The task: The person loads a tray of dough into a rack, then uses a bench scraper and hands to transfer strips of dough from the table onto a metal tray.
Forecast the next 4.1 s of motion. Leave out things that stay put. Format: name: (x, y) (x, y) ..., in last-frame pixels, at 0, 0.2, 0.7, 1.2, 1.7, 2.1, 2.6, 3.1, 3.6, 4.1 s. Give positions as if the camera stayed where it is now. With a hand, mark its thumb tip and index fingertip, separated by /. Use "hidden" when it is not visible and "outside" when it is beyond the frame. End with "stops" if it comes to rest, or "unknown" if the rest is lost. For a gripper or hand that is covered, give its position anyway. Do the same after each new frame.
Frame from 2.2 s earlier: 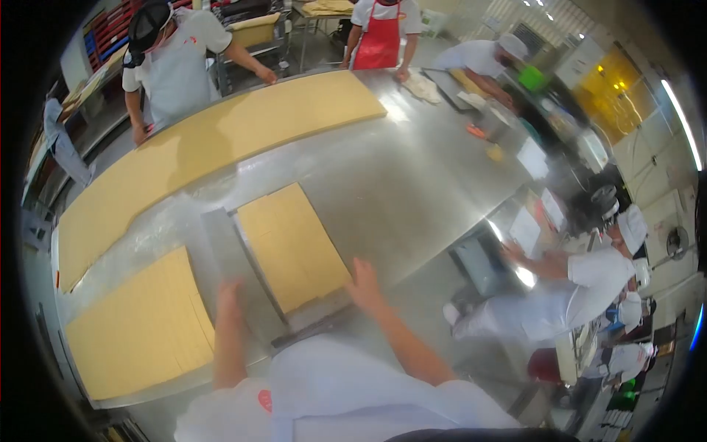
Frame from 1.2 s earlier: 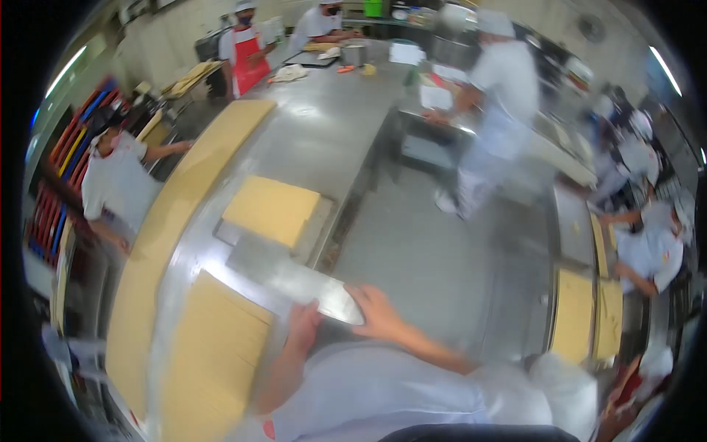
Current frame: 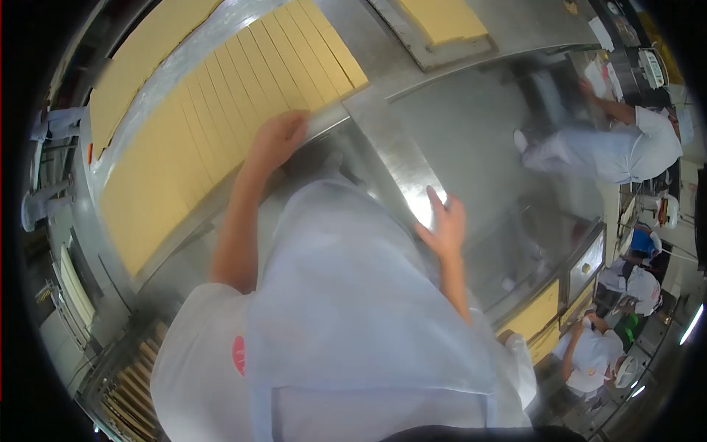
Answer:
long metal scraper: (395, 155) (397, 157) (387, 154) (396, 151) (408, 147) (411, 135) (377, 78) (361, 49) (365, 43) (410, 33)
single dough strip: (335, 39) (335, 39) (335, 39) (335, 35) (335, 36) (338, 39) (339, 39) (339, 40) (362, 41) (392, 37)
left hand: (304, 125)/(305, 119) (303, 121)/(305, 108) (359, 87)/(373, 66) (355, 90)/(365, 77) (363, 84)/(360, 52) (358, 87)/(348, 57) (340, 38)/(331, 15) outside outside outside
right hand: (423, 224)/(431, 190) (429, 222)/(434, 187) (420, 216)/(428, 179) (422, 216)/(433, 177) (428, 216)/(440, 180) (427, 202)/(440, 167) (391, 141)/(402, 107) (382, 102)/(397, 78) (401, 90)/(417, 73) (448, 91)/(462, 76)

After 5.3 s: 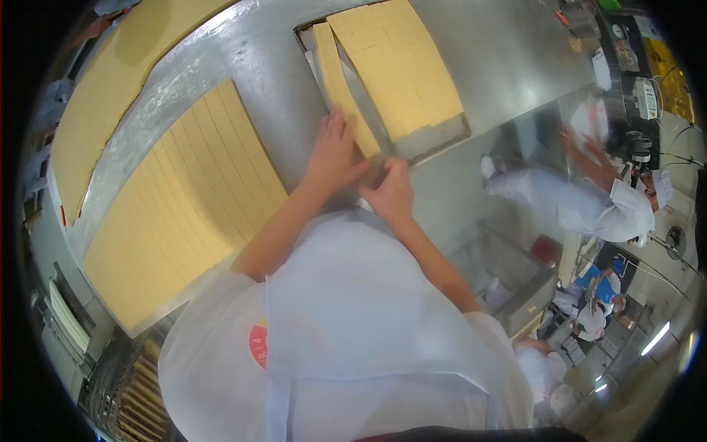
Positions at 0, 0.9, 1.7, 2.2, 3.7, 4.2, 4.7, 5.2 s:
long metal scraper: (351, 99) (453, 226) (489, 160) (494, 194) (308, 297) (314, 292) (311, 283) (297, 257)
single dough strip: (340, 94) (380, 97) (369, 86) (329, 125) stops
left hand: (365, 161)/(352, 113) (377, 139)/(362, 103) (345, 40)/(321, 27) (315, 70)/(307, 43) (257, 243)/(263, 220) (280, 230)/(293, 218) (279, 227)/(293, 217) (288, 200)/(293, 194)
right hand: (362, 187)/(388, 168) (466, 284)/(487, 275) (476, 231)/(501, 226) (472, 245)/(493, 242) (331, 337)/(341, 321) (335, 341)/(344, 322) (331, 332)/(339, 310) (312, 305)/(321, 284)

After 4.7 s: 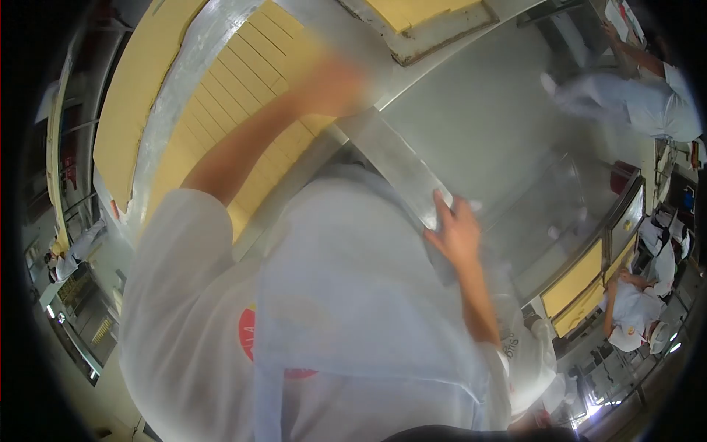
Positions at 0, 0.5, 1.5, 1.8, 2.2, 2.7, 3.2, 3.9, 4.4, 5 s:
long metal scraper: (398, 166) (376, 143) (366, 129) (355, 118) (356, 114) (352, 110) (351, 109) (382, 124) (427, 95) (478, 8)
bunch of dough strips: (287, 50) (287, 49) (306, 76) (308, 75) (311, 76) (308, 67) (306, 63) (335, 63) (353, 54) outside
left hand: (348, 102)/(363, 85) (354, 71)/(358, 66) (330, 41)/(325, 41) (327, 44)/(322, 42) (327, 51)/(328, 42) (301, 27)/(301, 23) (263, 13)/(254, 10) (302, 15)/(287, 3) (313, 1)/outside outside
right hand: (431, 234)/(439, 194) (402, 205)/(411, 167) (380, 181)/(389, 143) (358, 150)/(368, 112) (356, 140)/(366, 106) (352, 137)/(362, 102) (348, 129)/(358, 95) (378, 142)/(390, 109) (426, 117)/(435, 81) (473, 20)/outside

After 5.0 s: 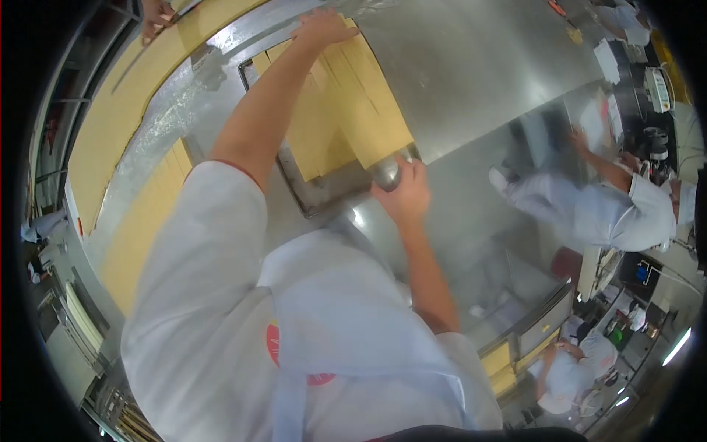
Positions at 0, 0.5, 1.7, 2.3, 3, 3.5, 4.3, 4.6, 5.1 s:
long metal scraper: (388, 171) (395, 158) (403, 160) (402, 175) (450, 241) (413, 223) (318, 282) (298, 312) (288, 329)
bunch of dough strips: (362, 97) (367, 92) (360, 77) (356, 77) (358, 83) (347, 83) stops
left hand: (348, 34)/(334, 15) (357, 24)/(338, 17) (411, 143)/(421, 126) (403, 145)/(414, 130) (397, 149)/(410, 132) (329, 251)/(333, 234) (218, 163)/(215, 159) (215, 165)/(217, 163) (231, 190)/(234, 186)
right hand: (377, 185)/(398, 159) (383, 170)/(405, 145) (386, 182)/(422, 143) (394, 216)/(424, 182) (436, 303)/(469, 286) (411, 288)/(442, 268) (312, 335)/(344, 328) (281, 352)/(313, 351) (277, 360)/(306, 362)

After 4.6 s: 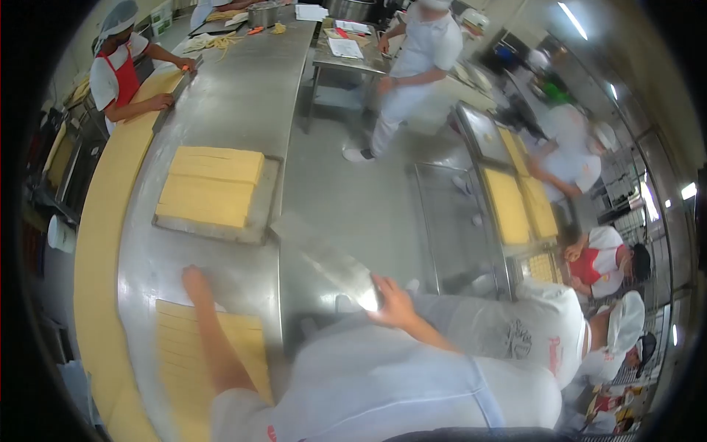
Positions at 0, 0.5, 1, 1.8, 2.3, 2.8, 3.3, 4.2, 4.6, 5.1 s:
long metal scraper: (326, 260) (345, 290) (376, 273) (372, 233) (382, 210) (389, 174) (368, 145) (329, 198) (344, 249) (334, 314)
left hand: (196, 272)/(197, 272) (221, 280)/(220, 277) (246, 282)/(244, 283) (360, 226)/(368, 222) (360, 170)/(364, 176) (312, 89)/(303, 70) (330, 149)/(327, 143) (328, 199)/(327, 191) (346, 251)/(336, 240) (331, 311)/(322, 298)
right hand: (366, 312)/(375, 274) (381, 333)/(392, 299) (404, 316)/(415, 284) (393, 273)/(405, 246) (391, 246)/(407, 228) (397, 200)/(408, 193) (384, 171)/(391, 156) (395, 214)/(403, 193) (396, 287)/(394, 245) (393, 331)/(377, 301)

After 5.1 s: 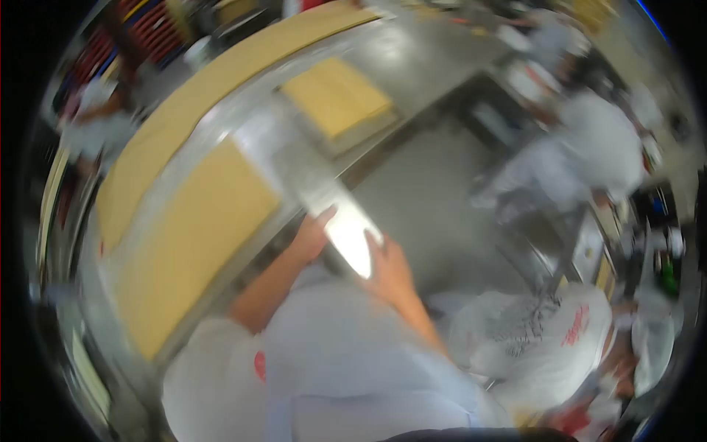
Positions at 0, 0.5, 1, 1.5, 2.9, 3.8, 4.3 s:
long metal scraper: (331, 212) (342, 231) (347, 228) (340, 222) (301, 209) (307, 201) (303, 194)
bunch of dough strips: (243, 185) (243, 185) (243, 185) (266, 144) (265, 172) (270, 155) (273, 158)
left hand: (333, 209)/(338, 200) (287, 222)/(285, 221) (304, 188)/(310, 177) (302, 189)/(313, 171) (282, 160)/(281, 158) (254, 118)/(252, 115) (247, 136)/(244, 122)
right hand: (359, 276)/(371, 232) (387, 278)/(377, 243) (383, 275)/(377, 241) (374, 274)/(368, 239) (305, 240)/(306, 209) (310, 222)/(315, 201) (302, 209)/(308, 191)

